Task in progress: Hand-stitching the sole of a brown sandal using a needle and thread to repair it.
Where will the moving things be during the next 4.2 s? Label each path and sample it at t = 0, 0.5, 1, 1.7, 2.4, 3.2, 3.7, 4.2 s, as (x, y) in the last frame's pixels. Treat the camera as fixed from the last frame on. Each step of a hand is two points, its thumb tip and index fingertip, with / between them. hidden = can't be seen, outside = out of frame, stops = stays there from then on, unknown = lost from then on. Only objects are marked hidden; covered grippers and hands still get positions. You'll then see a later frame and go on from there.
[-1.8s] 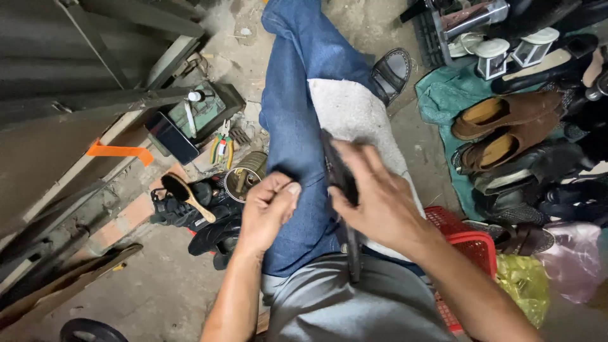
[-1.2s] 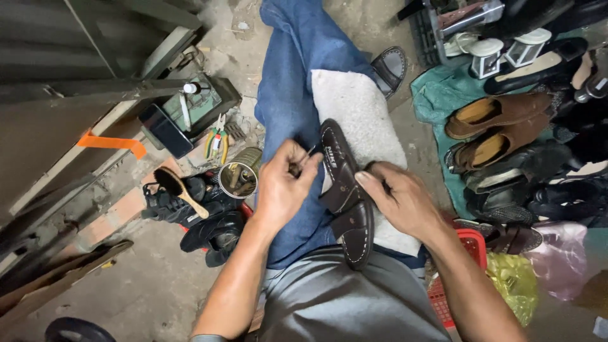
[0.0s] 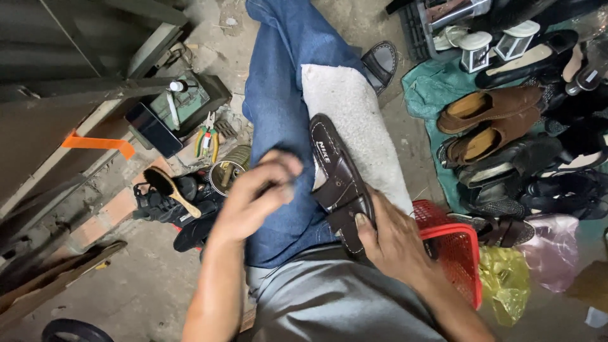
dark brown Nike sandal: (342, 186) (335, 188) (336, 183) (344, 184) (373, 173) (371, 173) (371, 180) (345, 198)
stitching awl needle: (242, 200) (127, 263) (186, 240) (322, 187) (318, 162) (335, 157) (322, 165) (313, 163)
left hand: (291, 197)/(285, 196) (141, 262)/(143, 263) (288, 181)/(277, 150) (323, 187)/(327, 163) (314, 185)/(322, 162) (329, 176)/(346, 160) (314, 181)/(332, 164) (296, 181)/(316, 164)
right hand: (362, 216)/(362, 186) (360, 228)/(364, 216) (458, 178)/(428, 185) (372, 255)/(376, 224) (427, 188)/(418, 186) (431, 181)/(422, 182) (386, 231)/(397, 173) (345, 259)/(362, 185)

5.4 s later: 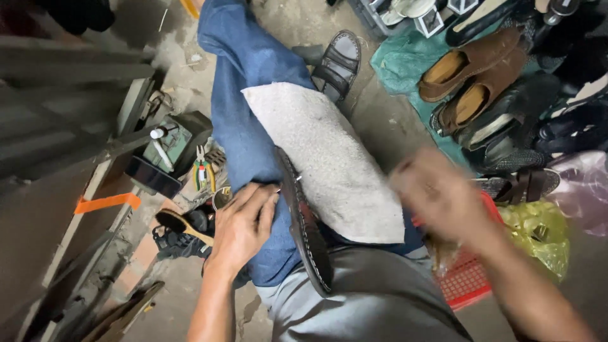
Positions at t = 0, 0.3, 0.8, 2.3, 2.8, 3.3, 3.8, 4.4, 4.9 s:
dark brown Nike sandal: (302, 219) (305, 220) (308, 223) (300, 214) (311, 218) (316, 218) (309, 211) (317, 203) (314, 207)
stitching awl needle: (281, 188) (283, 188) (282, 197) (251, 213) (257, 206) (258, 195) (276, 219) (291, 186) (263, 205)
left hand: (274, 199)/(276, 189) (279, 198)/(282, 188) (287, 207)/(289, 200) (261, 216)/(250, 235) (260, 208)/(252, 230) (267, 192)/(268, 191) (296, 219)/(290, 218) (279, 191)/(286, 178) (274, 200)/(277, 186)
right hand: (398, 191)/(401, 187) (328, 181)/(324, 162) (326, 192)/(315, 187) (334, 191)/(317, 182) (275, 188)/(271, 188) (276, 184)/(280, 184) (298, 196)/(298, 163) (310, 184)/(327, 191) (304, 185)/(318, 190)

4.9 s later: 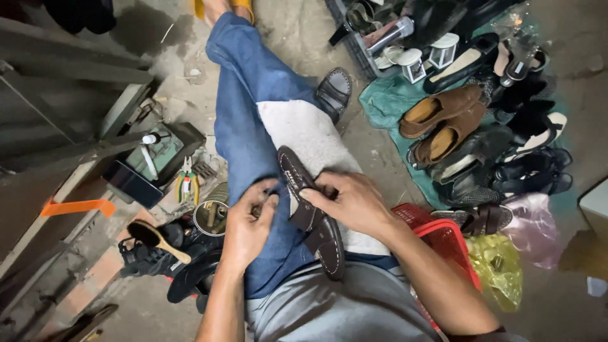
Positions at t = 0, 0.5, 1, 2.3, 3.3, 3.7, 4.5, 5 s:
dark brown Nike sandal: (312, 212) (314, 208) (313, 206) (314, 200) (291, 251) (293, 264) (377, 239) (381, 210)
stitching awl needle: (260, 205) (300, 200) hidden (295, 195) (255, 250) (254, 274) outside (235, 232)
left hand: (272, 201)/(276, 188) (288, 197)/(294, 177) (218, 254)/(221, 250) (286, 203)/(289, 183) (266, 250)/(271, 234) (269, 270)/(278, 257) (244, 331)/(251, 313) (239, 260)/(231, 241)
right hand: (308, 187)/(317, 196) (318, 191)/(326, 194) (337, 192)/(331, 184) (343, 266)/(341, 204) (313, 311)/(334, 298) (331, 314)/(340, 313) (458, 251)/(438, 262) (456, 218)/(437, 221)

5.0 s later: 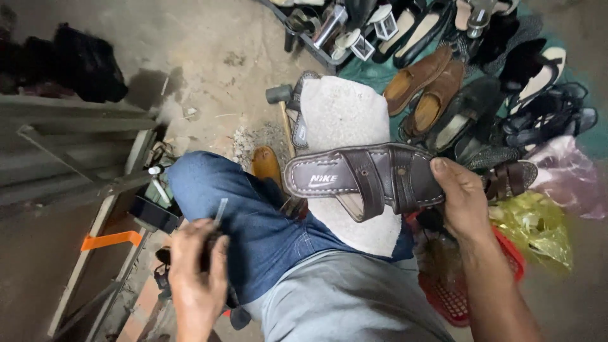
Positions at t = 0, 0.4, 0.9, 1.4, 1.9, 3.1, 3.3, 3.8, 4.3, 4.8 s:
dark brown Nike sandal: (366, 179) (375, 171) (380, 168) (376, 166) (376, 165) (288, 209) (293, 200) (288, 209) (290, 214) (295, 203)
stitching awl needle: (218, 219) (328, 176) (326, 169) (325, 164) (325, 164) (259, 193) (264, 189) (266, 185) (276, 185) (278, 180)
left hand: (226, 242)/(215, 226) (310, 204)/(322, 176) (316, 192)/(329, 164) (319, 184)/(327, 156) (318, 186)/(328, 156) (250, 207)/(267, 187) (258, 204)/(273, 183) (260, 199)/(269, 181) (273, 191)/(276, 184) (282, 190)/(283, 186)
right hand: (439, 164)/(424, 174) (460, 157)/(451, 175) (447, 171)/(440, 160) (442, 167)/(435, 161) (440, 168)/(436, 162) (288, 242)/(292, 193) (298, 256)/(300, 190) (300, 250)/(296, 198) (322, 179)/(319, 153) (322, 177)/(307, 171)

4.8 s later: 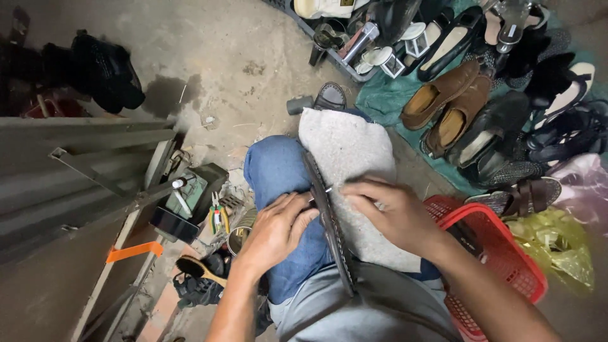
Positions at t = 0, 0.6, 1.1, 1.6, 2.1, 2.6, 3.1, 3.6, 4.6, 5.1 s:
dark brown Nike sandal: (330, 223) (335, 216) (323, 214) (333, 229) (330, 231) (328, 218) (327, 216) (327, 216) (379, 208) (376, 210)
stitching awl needle: (312, 199) (270, 227) (276, 217) (266, 225) (282, 196) (278, 213) (275, 232) (300, 208) (341, 200) (347, 198)
left hand: (316, 209)/(315, 205) (287, 227)/(261, 244) (287, 220)/(272, 230) (280, 218)/(270, 235) (301, 200)/(287, 180) (290, 209)/(295, 205) (287, 234)/(290, 223) (300, 212)/(301, 184) (331, 205)/(339, 189) (337, 196)/(337, 181)
right hand: (354, 197)/(339, 190) (349, 196)/(342, 174) (351, 196)/(334, 171) (294, 188)/(304, 188) (295, 183)/(302, 183) (301, 173)/(305, 175) (349, 209)/(348, 190) (367, 198)/(375, 216) (447, 224)/(440, 203) (436, 228)/(418, 204)

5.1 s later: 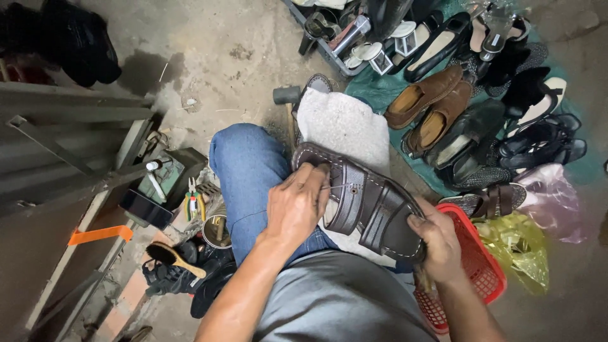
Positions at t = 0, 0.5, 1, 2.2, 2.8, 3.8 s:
dark brown Nike sandal: (359, 201) (353, 203) (353, 202) (327, 204) (359, 188) (369, 184)
stitching awl needle: (333, 187) (197, 249) (152, 255) (279, 202) (279, 196) (334, 182)
left hand: (323, 185)/(324, 170) (227, 251)/(221, 255) (154, 259)/(139, 248) (294, 195)/(300, 191) (294, 201)/(286, 177) (325, 200)/(334, 182)
right hand: (415, 221)/(399, 198) (398, 237)/(386, 200) (400, 237)/(391, 198) (439, 197)/(437, 202) (414, 192)/(408, 177) (420, 182)/(417, 171)

